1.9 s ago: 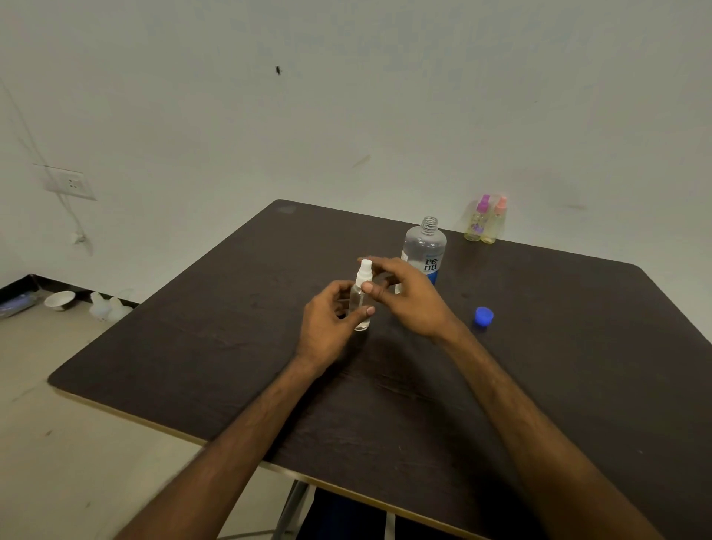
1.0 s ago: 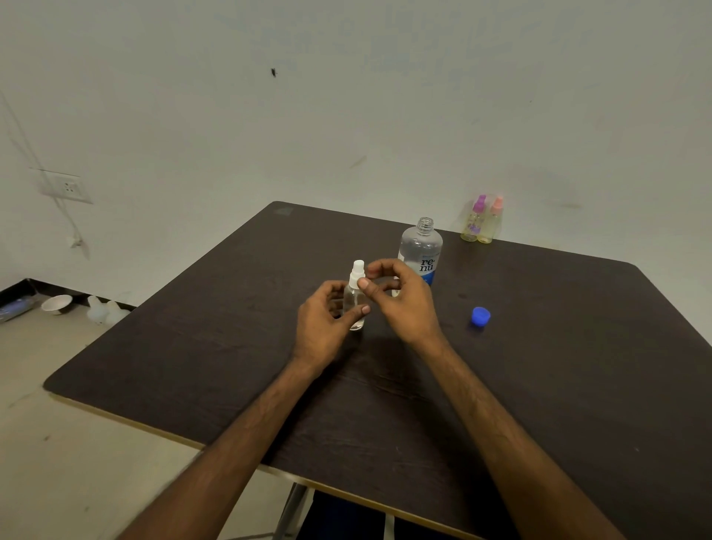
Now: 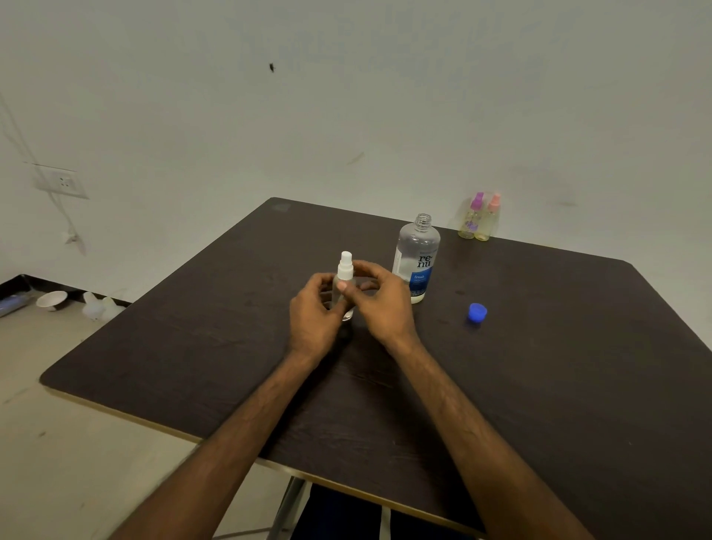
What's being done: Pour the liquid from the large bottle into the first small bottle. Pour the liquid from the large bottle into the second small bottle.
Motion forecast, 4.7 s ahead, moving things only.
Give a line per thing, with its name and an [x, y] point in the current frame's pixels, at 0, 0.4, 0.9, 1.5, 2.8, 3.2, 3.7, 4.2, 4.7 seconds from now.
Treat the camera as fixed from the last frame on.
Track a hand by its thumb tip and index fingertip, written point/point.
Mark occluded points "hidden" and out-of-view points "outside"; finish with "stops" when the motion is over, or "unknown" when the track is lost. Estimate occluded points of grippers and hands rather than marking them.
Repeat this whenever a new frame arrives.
small clear spray bottle with white top: [345, 287] [327, 271] stops
small yellowish clear bottle: [471, 224] [471, 224] [471, 224] [471, 224] [472, 215] [458, 242] [476, 251] [393, 319] [385, 321]
purple spray top with tube: [477, 202] [477, 202] [477, 202] [477, 202] [475, 200] [466, 217] [512, 225] [412, 285] [418, 317]
left hand: [352, 292]/[340, 278] [339, 282]/[321, 261] [334, 285]/[316, 261] [367, 281]/[375, 273] [361, 272]/[366, 247] [359, 275]/[364, 250] [365, 296]/[370, 276] [393, 300]/[399, 301] [402, 335]/[388, 306]
right hand: [341, 283]/[355, 264] [363, 307]/[361, 296] [364, 308]/[361, 297] [445, 270]/[441, 261] [462, 212]/[476, 210] [455, 228]/[466, 227] [487, 238]/[500, 233] [396, 314]/[404, 291] [409, 313]/[406, 313]

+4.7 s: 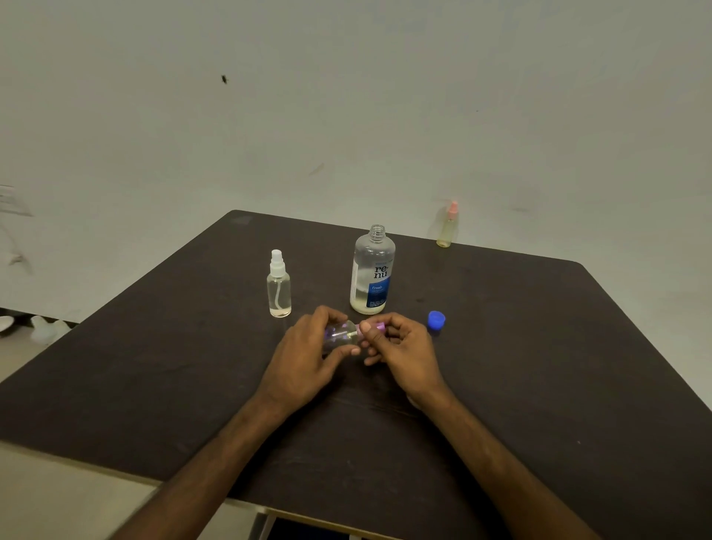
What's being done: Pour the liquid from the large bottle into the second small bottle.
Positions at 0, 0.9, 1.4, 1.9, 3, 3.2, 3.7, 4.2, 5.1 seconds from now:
small yellowish clear bottle: [340, 335] [333, 334] [334, 333] [335, 334] [266, 318] [279, 316] [325, 290] [334, 291] [363, 317]
purple spray top with tube: [373, 330] [366, 325] [367, 327] [369, 327] [330, 326] [331, 327] [297, 340] stops
large clear bottle with blue label: [373, 272] [373, 272] [373, 272] [373, 272] [373, 272] [373, 272] [373, 272] [379, 273] [427, 291]
left hand: [357, 348]/[344, 319] [350, 331]/[343, 325] [348, 336]/[342, 319] [350, 337]/[343, 320] [289, 323]/[266, 292] [299, 321]/[275, 291] [343, 297]/[324, 269] [352, 297]/[330, 267] [377, 326]/[365, 295]
right hand: [364, 325]/[363, 325] [360, 338]/[359, 313] [359, 337]/[362, 311] [360, 334]/[359, 315] [322, 322]/[333, 318] [320, 324]/[337, 317] [370, 283]/[410, 269] [359, 284]/[397, 258] [408, 314]/[440, 268]

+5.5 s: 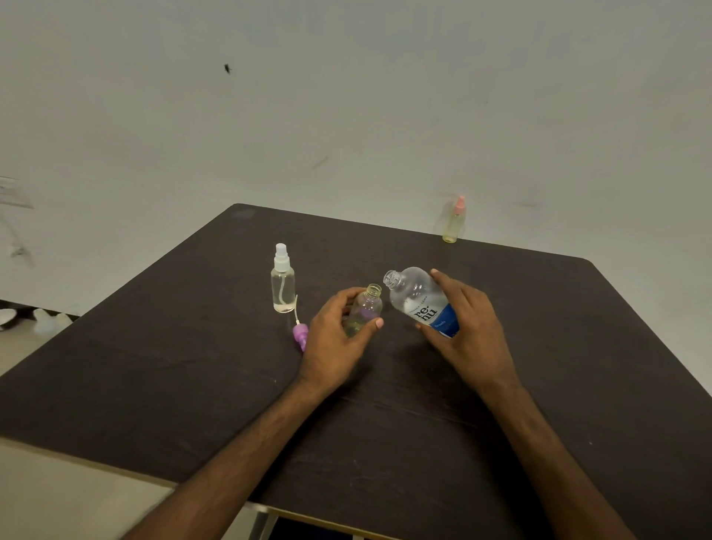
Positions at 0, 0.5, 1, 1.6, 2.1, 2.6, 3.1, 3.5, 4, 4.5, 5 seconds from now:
large clear bottle with blue label: [425, 302] [428, 301] [432, 297] [436, 292] stops
right hand: [420, 329]/[438, 273] [426, 326]/[437, 269] [434, 321]/[438, 268] [439, 316]/[439, 264] [442, 312]/[439, 261] [445, 311]/[439, 260] stops

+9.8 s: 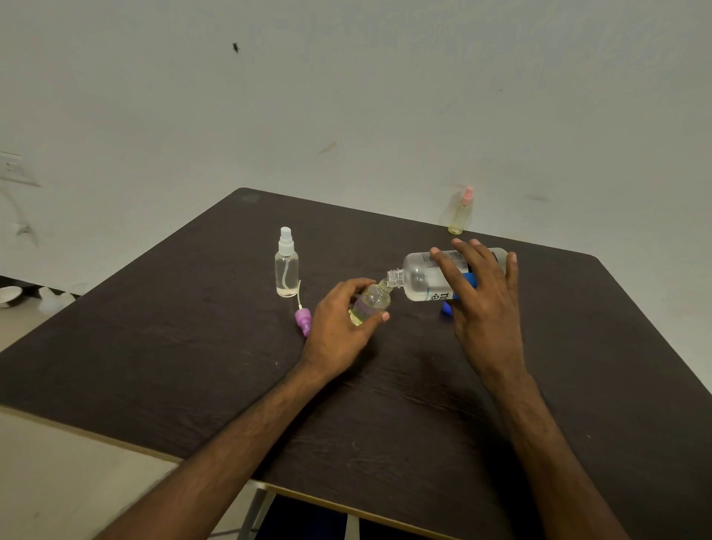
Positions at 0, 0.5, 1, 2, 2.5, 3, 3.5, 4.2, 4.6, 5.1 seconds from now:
small yellowish clear bottle: [370, 303] [370, 304] [370, 304] [370, 302] [365, 295] [361, 298] [296, 281] [264, 301] [263, 299] [315, 298]
purple spray top with tube: [304, 321] [304, 321] [304, 321] [304, 321] [304, 321] [304, 321] [304, 321] [287, 318] [291, 329] [381, 241]
large clear bottle with blue label: [444, 275] [444, 275] [443, 275] [440, 278] [423, 279] [417, 276] stops
left hand: [385, 314]/[373, 283] [386, 315]/[374, 283] [386, 314]/[374, 283] [385, 312]/[373, 282] [383, 305]/[366, 274] [379, 305]/[361, 276] [314, 289]/[295, 259] [284, 307]/[266, 276] [283, 306]/[264, 277] [332, 307]/[319, 278]
right hand: [458, 296]/[444, 245] [459, 298]/[445, 245] [458, 296]/[444, 245] [444, 302]/[443, 249] [402, 302]/[433, 254] [391, 296]/[433, 255] [358, 309]/[363, 292] [295, 328]/[290, 296] [305, 330]/[289, 309] [380, 250]/[388, 224]

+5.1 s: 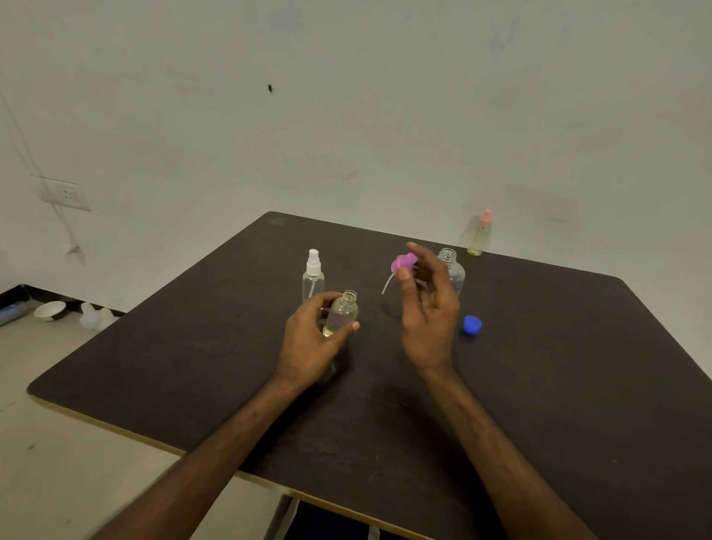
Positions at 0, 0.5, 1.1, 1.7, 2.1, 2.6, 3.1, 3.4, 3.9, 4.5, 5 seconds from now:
small yellowish clear bottle: [340, 316] [350, 319] [349, 322] [348, 324] [350, 326] [349, 327] [352, 329] [353, 329] [338, 325] [280, 309] [281, 310]
purple spray top with tube: [404, 263] [413, 261] [367, 293] [361, 293] [360, 294] [361, 295] [360, 296] [361, 296] [343, 291] [278, 276] [279, 277]
left hand: [356, 325]/[344, 297] [365, 330]/[354, 299] [366, 331]/[354, 298] [366, 334]/[352, 302] [367, 333]/[351, 301] [367, 334]/[353, 302] [365, 335]/[354, 300] [363, 336]/[354, 304] [352, 329]/[336, 301] [300, 312]/[260, 282] [368, 319]/[374, 311]
right hand: [403, 272]/[410, 248] [413, 269]/[421, 247] [366, 300]/[367, 286] [364, 301]/[359, 287] [368, 298]/[364, 288] [359, 303]/[352, 289] [355, 306]/[351, 297] [354, 307]/[348, 296] [346, 314]/[357, 291] [344, 330]/[353, 306] [421, 305]/[421, 296]

